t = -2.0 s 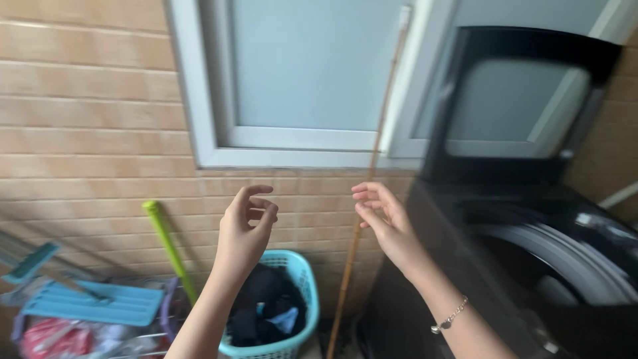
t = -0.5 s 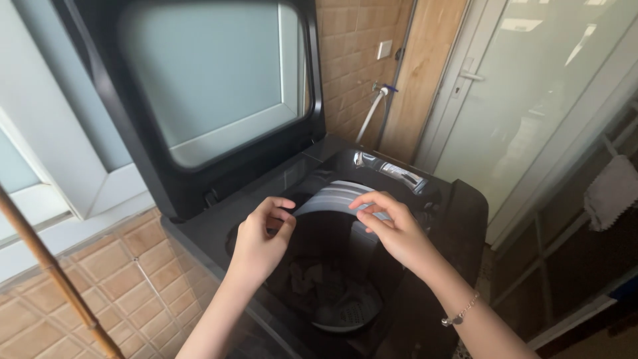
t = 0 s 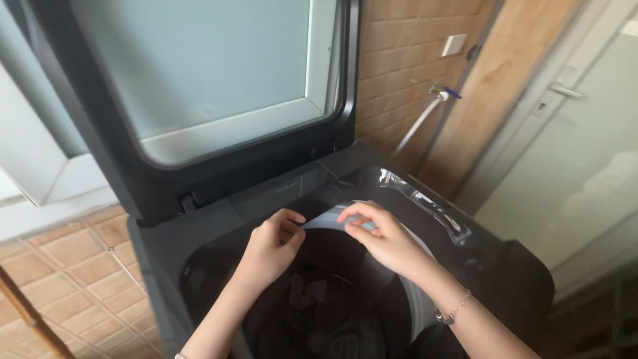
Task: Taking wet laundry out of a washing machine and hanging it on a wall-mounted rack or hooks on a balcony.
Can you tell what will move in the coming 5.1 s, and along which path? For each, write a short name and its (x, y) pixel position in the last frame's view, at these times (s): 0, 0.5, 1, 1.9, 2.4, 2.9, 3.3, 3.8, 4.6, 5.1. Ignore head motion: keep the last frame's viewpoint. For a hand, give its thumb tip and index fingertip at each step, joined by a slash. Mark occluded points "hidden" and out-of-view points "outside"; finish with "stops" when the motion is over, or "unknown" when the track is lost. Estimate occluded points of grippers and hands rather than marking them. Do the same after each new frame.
white sock: (307, 291) (307, 291) (307, 291) (286, 267) (282, 288) (283, 260) (301, 250) (320, 241) (325, 254) (303, 267)
left hand: (298, 236)/(302, 223) (295, 235)/(292, 234) (280, 270)/(276, 265) (270, 261)/(266, 260) (266, 274)/(262, 278) (279, 260)/(274, 259) (290, 250)/(286, 241) (309, 219)/(309, 223) (316, 245)/(321, 217) (302, 240)/(297, 215)
right hand: (347, 227)/(340, 220) (314, 226)/(309, 228) (300, 270)/(303, 267) (287, 292)/(288, 284) (292, 274)/(279, 272) (293, 244)/(281, 245) (323, 220)/(309, 224) (329, 249)/(314, 246) (351, 249)/(342, 230) (336, 287)/(328, 264)

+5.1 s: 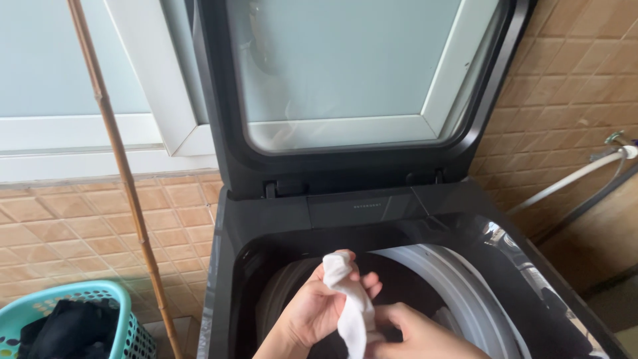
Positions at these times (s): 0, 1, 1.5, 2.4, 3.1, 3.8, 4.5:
white sock: (351, 302) (423, 278) (432, 272) (427, 280) (359, 243) outside outside
left hand: (347, 285)/(351, 257) (346, 298)/(358, 299) (394, 319)/(386, 288) (392, 303)/(401, 285) (227, 253)/(226, 250) outside outside
right hand: (371, 350)/(373, 316) (465, 269)/(471, 271) (453, 260)/(454, 243) (456, 257)/(456, 250) (383, 213)/(377, 218) outside/(50, 354) outside

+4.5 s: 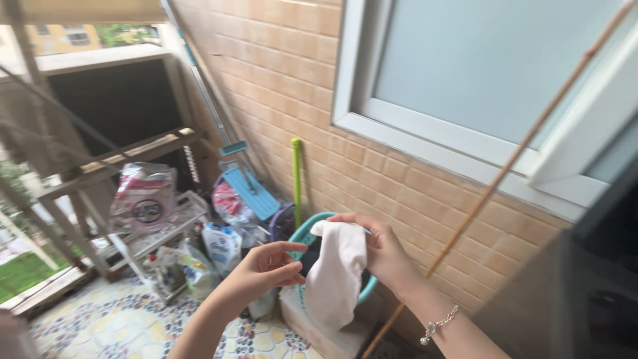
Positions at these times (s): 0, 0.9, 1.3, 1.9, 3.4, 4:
white sock: (336, 271) (148, 207) (49, 156) outside outside outside
left hand: (299, 267)/(307, 249) (113, 200)/(122, 203) (57, 198)/(19, 174) outside outside outside
right hand: (337, 249)/(328, 222) (179, 185)/(160, 166) (86, 140)/(87, 126) outside outside outside

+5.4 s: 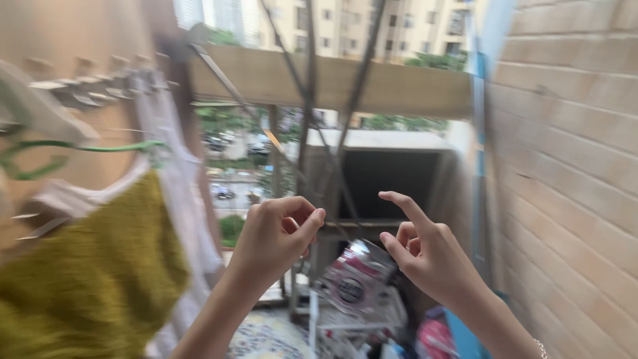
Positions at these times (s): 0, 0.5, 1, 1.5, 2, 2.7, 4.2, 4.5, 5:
left hand: (320, 220)/(319, 234) (451, 275)/(445, 287) outside outside outside outside outside outside outside
right hand: (386, 241)/(382, 194) (555, 322)/(557, 273) outside outside outside outside outside outside outside

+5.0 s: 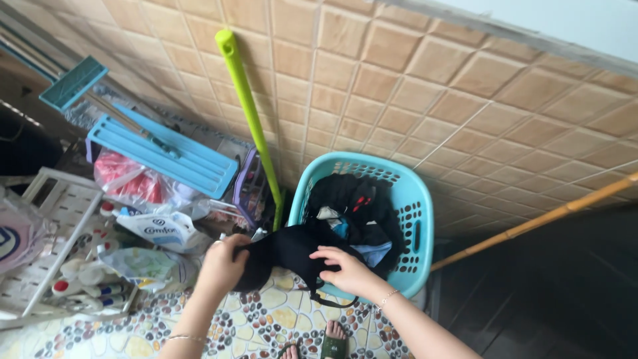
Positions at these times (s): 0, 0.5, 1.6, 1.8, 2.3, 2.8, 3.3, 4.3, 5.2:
black bra: (289, 254) (308, 258) (297, 237) (291, 224) (298, 234) (305, 230) (302, 238) (307, 225) (297, 233)
light blue and black patterned garment: (369, 250) (369, 250) (365, 256) (365, 254) (368, 252) (372, 258) (416, 248) (388, 272) (388, 272)
black shorts with red stripes: (357, 199) (357, 199) (357, 199) (357, 199) (357, 199) (357, 199) (357, 199) (347, 200) (394, 195)
left hand: (247, 257)/(249, 241) (290, 286)/(301, 246) (326, 225)/(332, 202) (318, 250)/(330, 228) (317, 247)/(327, 232) (318, 250)/(328, 230) (309, 273)/(320, 250) (321, 209)/(325, 186) (377, 239)/(374, 176)
right hand: (323, 278)/(313, 259) (340, 273)/(333, 263) (374, 270)/(363, 260) (369, 257)/(360, 251) (360, 247)/(351, 236) (395, 246)/(388, 247) (473, 218)/(473, 233) (357, 202)/(355, 206) (459, 178)/(467, 140)

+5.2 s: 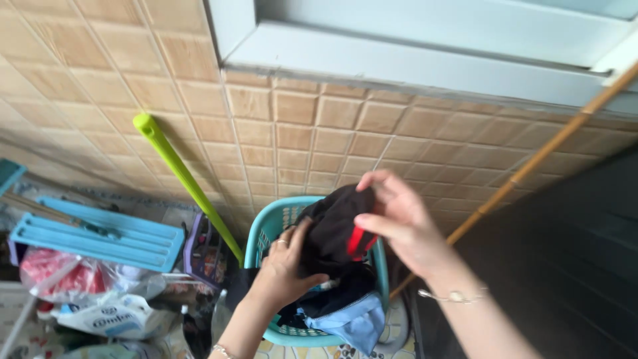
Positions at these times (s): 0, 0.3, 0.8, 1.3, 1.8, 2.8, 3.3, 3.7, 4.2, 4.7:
black shorts with red stripes: (339, 231) (415, 264) outside outside outside (544, 321) outside (459, 304) (526, 295) outside
left hand: (323, 283)/(309, 223) (346, 290)/(352, 260) (446, 305)/(445, 280) outside outside (389, 271)/(397, 270) unknown
right hand: (361, 225)/(360, 189) (517, 276)/(529, 144) outside unknown

